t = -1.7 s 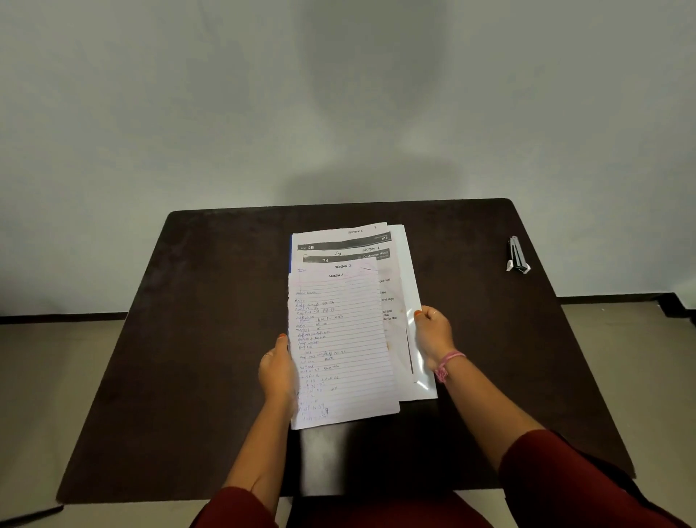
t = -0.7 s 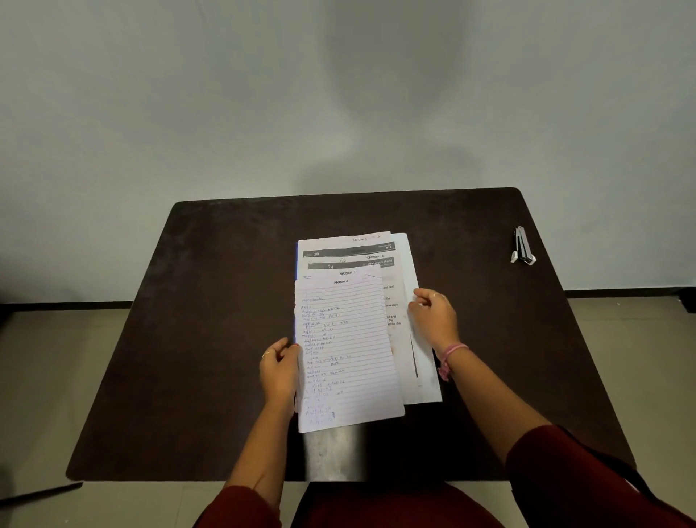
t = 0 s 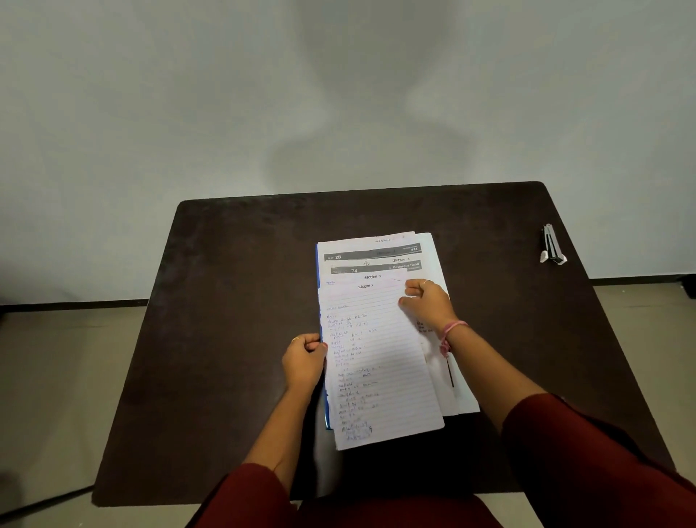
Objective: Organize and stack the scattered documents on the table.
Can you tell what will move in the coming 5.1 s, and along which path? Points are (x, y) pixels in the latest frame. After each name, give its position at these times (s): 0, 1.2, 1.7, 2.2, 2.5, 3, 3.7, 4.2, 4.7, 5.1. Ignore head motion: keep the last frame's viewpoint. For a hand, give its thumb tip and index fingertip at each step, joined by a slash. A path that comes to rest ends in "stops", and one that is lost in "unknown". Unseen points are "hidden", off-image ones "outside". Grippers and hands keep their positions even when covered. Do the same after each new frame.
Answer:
handwritten lined paper set: (381, 363) (377, 360) (390, 340) (411, 362) (407, 371) (397, 385) stops
left hand: (320, 345)/(320, 340) (322, 337)/(316, 331) (344, 313)/(353, 308) (358, 321)/(362, 318) (356, 320)/(364, 319) (349, 330)/(356, 335) (344, 340)/(331, 316) (374, 331)/(376, 300) (357, 351)/(374, 339) (372, 342)/(372, 331)
right hand: (401, 302)/(407, 286) (400, 311)/(398, 309) (419, 295)/(411, 291) (436, 317)/(427, 307) (432, 325)/(428, 314) (427, 304)/(431, 283) (423, 311)/(415, 305) (420, 328)/(414, 321) (422, 312)/(419, 296) (418, 311)/(415, 309)

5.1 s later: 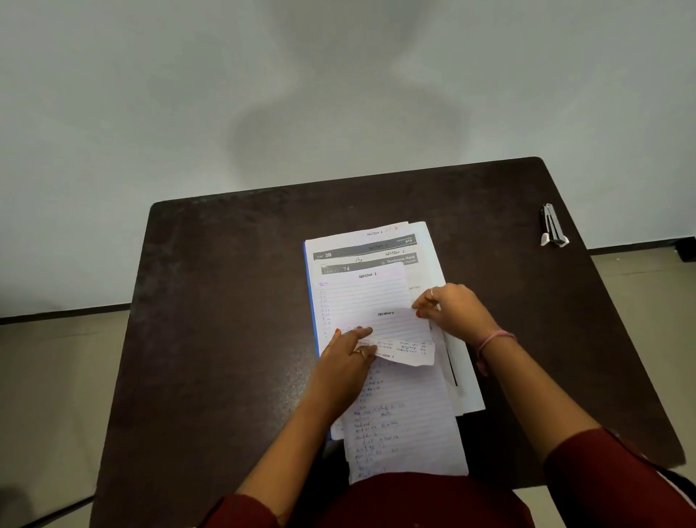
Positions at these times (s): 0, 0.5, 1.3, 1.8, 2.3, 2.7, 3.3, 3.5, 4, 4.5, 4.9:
handwritten lined paper set: (400, 394) (398, 395) (398, 397) (398, 394) (397, 391) (398, 392) (401, 390) (407, 385) (414, 359) (405, 290) (391, 296)
left hand: (370, 348)/(370, 334) (372, 351)/(375, 344) (373, 362)/(374, 357) (374, 360)/(374, 356) (371, 364)/(376, 354) (367, 355)/(370, 315) (339, 348)/(321, 330) (356, 351)/(362, 347) (366, 342)/(363, 324) (355, 299)/(359, 291) (351, 301)/(334, 277)
right hand: (417, 311)/(413, 308) (414, 312)/(412, 298) (417, 322)/(413, 318) (420, 326)/(415, 317) (418, 337)/(413, 309) (422, 317)/(415, 318) (436, 338)/(427, 325) (439, 330)/(430, 318) (452, 320)/(444, 297) (444, 273)/(442, 253) (432, 284)/(434, 259)

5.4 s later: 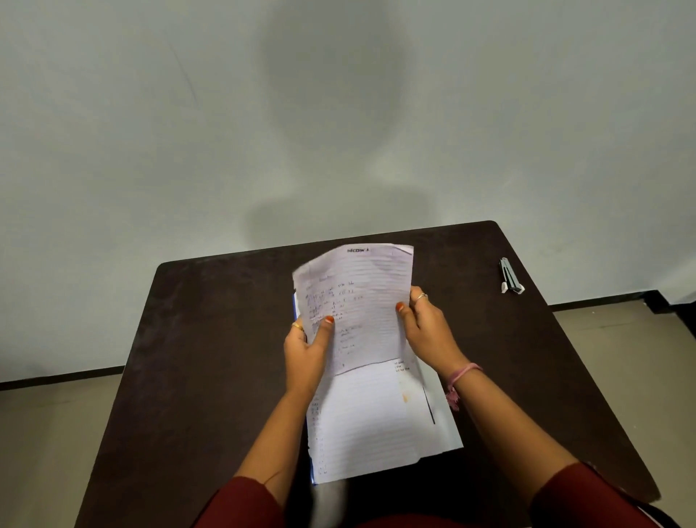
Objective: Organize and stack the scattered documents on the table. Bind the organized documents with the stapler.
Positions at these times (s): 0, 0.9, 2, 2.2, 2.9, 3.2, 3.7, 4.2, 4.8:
handwritten lined paper set: (360, 308) (416, 400) (413, 400) (415, 402) (429, 409) (430, 408) (430, 408) (429, 405) (428, 401)
silver and white stapler: (510, 277) (510, 277) (495, 273) (476, 277) (435, 327) (409, 324) (398, 319) (393, 332) (384, 332)
left hand: (329, 318)/(323, 311) (361, 355)/(368, 354) (363, 353)/(368, 350) (364, 359)/(364, 356) (375, 361)/(376, 359) (376, 361)/(379, 361) (375, 358)/(376, 352) (376, 354)/(374, 350) (387, 347)/(377, 347)
right hand: (399, 301)/(394, 291) (444, 370)/(440, 368) (487, 270)/(498, 282) (479, 269)/(477, 275) (429, 304)/(431, 308) (418, 305)/(403, 311) (400, 320)/(398, 315) (394, 331)/(384, 313) (382, 331)/(374, 318)

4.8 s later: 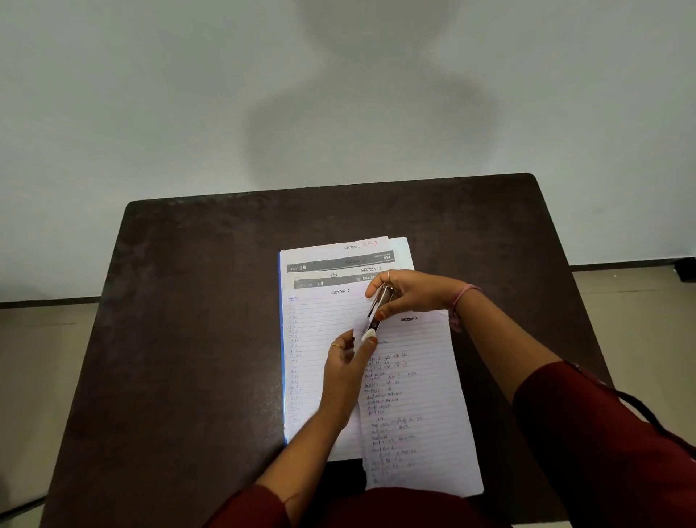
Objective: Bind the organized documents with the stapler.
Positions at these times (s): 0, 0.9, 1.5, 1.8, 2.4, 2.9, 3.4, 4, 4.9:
handwritten lined paper set: (418, 401) (418, 402) (416, 408) (415, 409) (377, 397) (259, 381) (203, 389) (213, 377) (205, 379)
mostly blank lined paper set: (322, 365) (322, 365) (322, 365) (322, 365) (322, 365) (322, 365) (322, 365) (322, 365) (323, 386)
silver and white stapler: (377, 310) (376, 315) (446, 289) (494, 338) (475, 344) (484, 347) stops
left hand: (378, 336)/(367, 330) (381, 339)/(367, 335) (375, 377)/(373, 372) (366, 381)/(371, 382) (327, 383)/(333, 372) (198, 371)/(202, 362) (163, 394)/(155, 378) (179, 387)/(161, 364) (284, 387)/(295, 371)
right hand: (375, 313)/(367, 295) (376, 316)/(367, 305) (443, 301)/(453, 286) (488, 349)/(498, 343) (464, 356)/(466, 346) (318, 379)/(315, 367) (248, 385)/(249, 376) (261, 374)/(265, 377) (357, 352)/(371, 342)

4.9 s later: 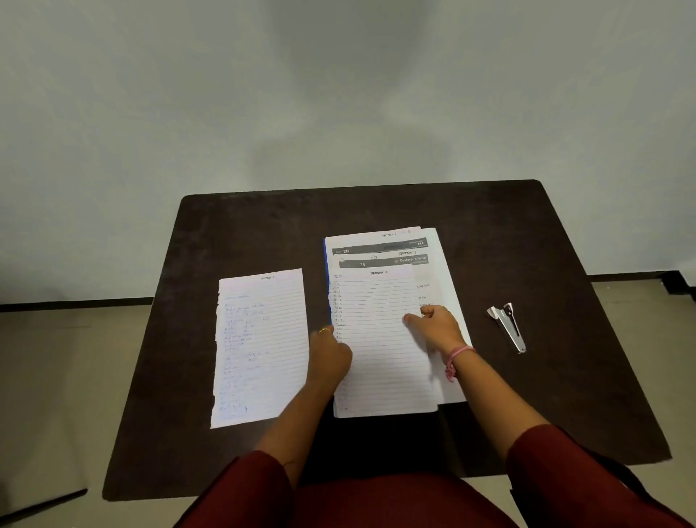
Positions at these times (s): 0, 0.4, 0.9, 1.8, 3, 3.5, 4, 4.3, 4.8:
mostly blank lined paper set: (381, 340) (383, 338) (427, 370) (435, 373) stops
left hand: (338, 349)/(345, 338) (339, 350)/(333, 337) (364, 337)/(367, 328) (371, 352)/(374, 340) (397, 366)/(399, 357) (400, 377)/(397, 366) (406, 340)/(405, 335) (400, 339)/(398, 333) (401, 342)/(400, 344)
right hand: (405, 316)/(413, 312) (410, 310)/(404, 309) (448, 339)/(438, 336) (439, 303)/(429, 298) (432, 302)/(430, 305) (435, 318)/(431, 319) (434, 294)/(426, 295) (433, 305)/(429, 307) (433, 305)/(426, 296)

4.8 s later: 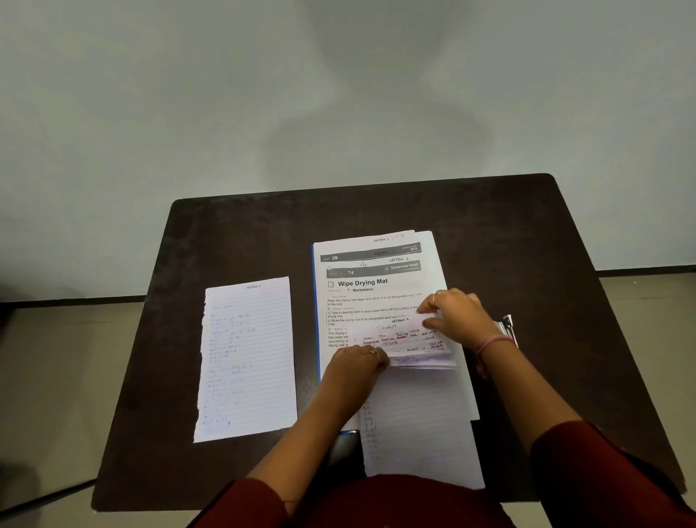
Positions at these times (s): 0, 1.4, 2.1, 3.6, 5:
mostly blank lined paper set: (415, 400) (414, 399) (414, 396) (389, 323) (434, 401)
left hand: (385, 360)/(384, 361) (379, 356)/(386, 348) (369, 354)/(351, 313) (349, 322)/(337, 305) (388, 345)/(391, 332)
right hand: (422, 319)/(416, 308) (418, 333)/(417, 328) (439, 331)/(428, 335) (428, 306)/(421, 293) (492, 346)/(514, 322)

